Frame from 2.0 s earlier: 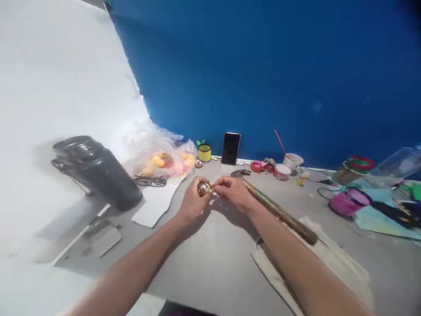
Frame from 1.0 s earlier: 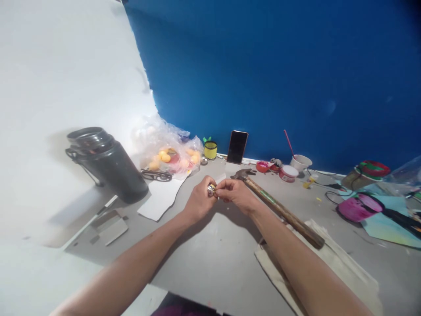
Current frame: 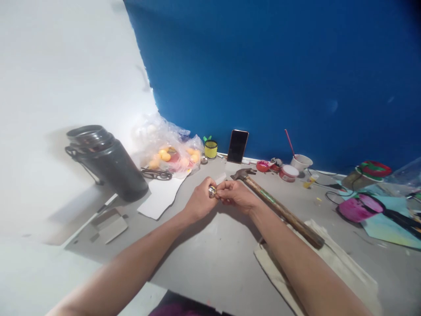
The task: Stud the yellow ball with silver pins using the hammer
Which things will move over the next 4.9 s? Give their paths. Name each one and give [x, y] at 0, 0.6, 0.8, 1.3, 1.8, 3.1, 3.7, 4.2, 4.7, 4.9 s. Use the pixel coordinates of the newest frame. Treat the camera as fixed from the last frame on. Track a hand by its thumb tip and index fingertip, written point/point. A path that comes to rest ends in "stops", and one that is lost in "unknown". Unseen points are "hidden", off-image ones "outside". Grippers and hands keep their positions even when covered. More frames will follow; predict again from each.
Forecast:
yellow ball studded with silver pins: [212, 191] [211, 191] [211, 191] [210, 191] [210, 192] [212, 190] [214, 185] [202, 181] stops
wooden-handled claw hammer: [275, 205] [275, 205] [275, 205] [275, 205] [275, 205] [275, 205] [257, 181] [252, 176] [251, 180] [250, 180]
left hand: [217, 196]/[214, 192] [214, 196]/[213, 191] [214, 197]/[212, 192] [214, 195]/[210, 193] [214, 197]/[210, 194] [221, 199]/[216, 193] [222, 193]/[221, 185] [213, 186]/[207, 180] stops
right hand: [215, 195]/[219, 193] [214, 194]/[217, 194] [213, 195]/[217, 194] [214, 193]/[215, 194] [214, 194]/[215, 195] [217, 188]/[220, 189] [249, 184]/[254, 183] [234, 175]/[233, 165] [233, 177]/[230, 167] [232, 176]/[229, 168]

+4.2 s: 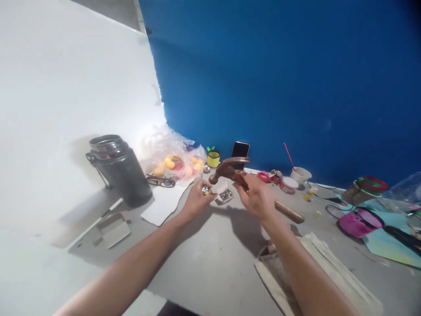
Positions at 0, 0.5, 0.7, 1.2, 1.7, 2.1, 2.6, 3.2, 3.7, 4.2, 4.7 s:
yellow ball studded with silver pins: [205, 190] [204, 190] [204, 189] [203, 188] [209, 193] [213, 199] [210, 198] [205, 187] [211, 185] stops
wooden-handled claw hammer: [253, 186] [252, 190] [251, 190] [251, 185] [272, 200] [277, 210] stops
left hand: [216, 195]/[210, 189] [213, 194]/[209, 191] [214, 194]/[209, 191] [212, 192]/[209, 189] [223, 200]/[216, 193] [217, 202]/[219, 198] [217, 199]/[214, 196] [206, 174]/[209, 183] [210, 180]/[213, 179] [212, 179]/[214, 179] [219, 189]/[211, 181]
right hand: [236, 184]/[236, 176] [235, 186]/[232, 177] [234, 185]/[231, 178] [232, 183]/[228, 177] [248, 183]/[249, 177] [251, 189]/[251, 191] [247, 188]/[249, 183] [225, 196]/[223, 193] [229, 191]/[226, 192] [226, 192]/[222, 192] [223, 186]/[222, 185]

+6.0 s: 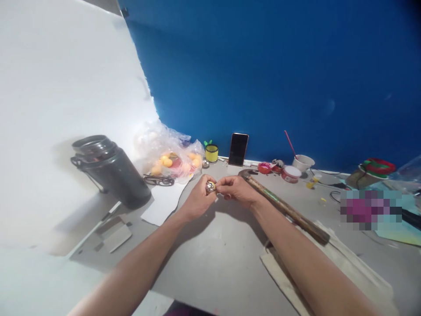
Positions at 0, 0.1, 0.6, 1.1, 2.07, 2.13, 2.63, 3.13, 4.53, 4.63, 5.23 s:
yellow ball studded with silver pins: [210, 187] [210, 187] [210, 187] [208, 187] [207, 183] [207, 182] [206, 183] hidden [216, 182] stops
wooden-handled claw hammer: [280, 204] [280, 204] [280, 204] [280, 204] [273, 184] [273, 181] [257, 174] [256, 179] [274, 194] [275, 193] [275, 202]
left hand: [215, 193]/[213, 187] [215, 193]/[213, 188] [214, 192]/[213, 187] [213, 192]/[212, 186] [216, 188]/[210, 179] stops
right hand: [216, 190]/[217, 189] [215, 191]/[217, 190] [213, 191]/[215, 191] [213, 189]/[215, 191] [252, 176]/[255, 172] [251, 171]/[253, 166] [230, 169]/[230, 164] [228, 171]/[225, 169] [249, 179]/[253, 176] [244, 177]/[246, 172] [214, 190]/[210, 174]

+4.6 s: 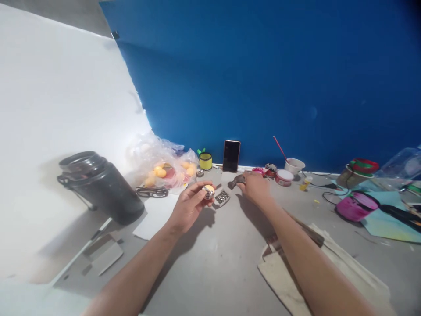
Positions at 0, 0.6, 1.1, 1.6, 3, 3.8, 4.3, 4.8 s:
yellow ball studded with silver pins: [209, 191] [209, 189] [208, 189] [212, 191] [218, 192] [223, 198] [225, 199] [219, 194]
left hand: [208, 189]/[210, 185] [204, 186]/[207, 182] [214, 192]/[205, 175] [218, 194]/[210, 176] [221, 192]/[218, 184] [224, 198]/[227, 191] [226, 201]/[227, 191] [214, 185]/[225, 192]
right hand: [238, 184]/[240, 178] [207, 199]/[203, 184] [208, 202]/[201, 184] [215, 184]/[204, 186] [222, 183]/[213, 198] [231, 179]/[212, 195] [229, 180]/[215, 202] [230, 179]/[214, 186]

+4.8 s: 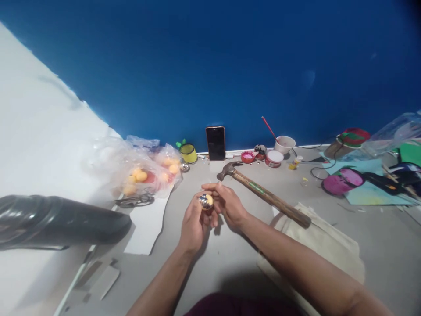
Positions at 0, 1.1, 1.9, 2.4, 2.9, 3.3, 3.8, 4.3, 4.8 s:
yellow ball studded with silver pins: [207, 202] [206, 200] [205, 202] [204, 202] [202, 202] [201, 204] [200, 199] [190, 200] [190, 201]
left hand: [199, 197]/[213, 197] [200, 200]/[207, 195] [199, 200]/[206, 197] [198, 199]/[206, 199] [195, 199]/[205, 195] [195, 199]/[205, 194] [198, 198]/[200, 190] [186, 196]/[191, 189] [187, 196]/[193, 191]
right hand: [216, 184]/[200, 190] [198, 214]/[201, 193] [197, 213]/[196, 195] [200, 210]/[196, 195] [198, 214]/[198, 185] [201, 209]/[196, 196] [203, 206]/[198, 193] [214, 193]/[213, 195] [210, 197]/[212, 197]

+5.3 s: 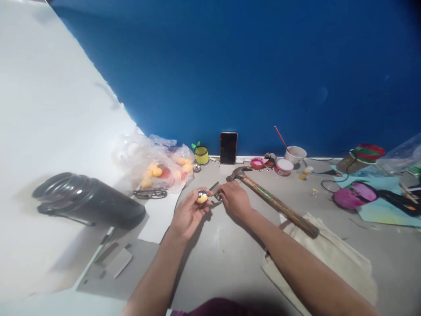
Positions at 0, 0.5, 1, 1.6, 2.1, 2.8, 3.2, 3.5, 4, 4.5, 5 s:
yellow ball studded with silver pins: [202, 197] [205, 195] [209, 201] [209, 203] [212, 197] [223, 217] [218, 210] [218, 204] [215, 208] stops
silver pin: hidden hidden [224, 184] [220, 199] [218, 187] [228, 205] [231, 174] [228, 199] [220, 209] stops
left hand: [200, 190]/[205, 191] [204, 193]/[203, 191] [214, 202]/[209, 195] [216, 208]/[208, 198] [221, 202]/[215, 191] [225, 225]/[228, 215] [223, 216]/[223, 204] [224, 210]/[222, 200] [220, 212]/[218, 206] [219, 211]/[215, 210] [217, 212]/[215, 211]
right hand: [223, 193]/[220, 194] [224, 188]/[221, 189] [226, 187]/[224, 184] [220, 201]/[222, 198] [219, 189]/[220, 187] [236, 205]/[231, 207] [231, 178]/[232, 175] [227, 200]/[229, 199] [220, 211]/[221, 210] stops

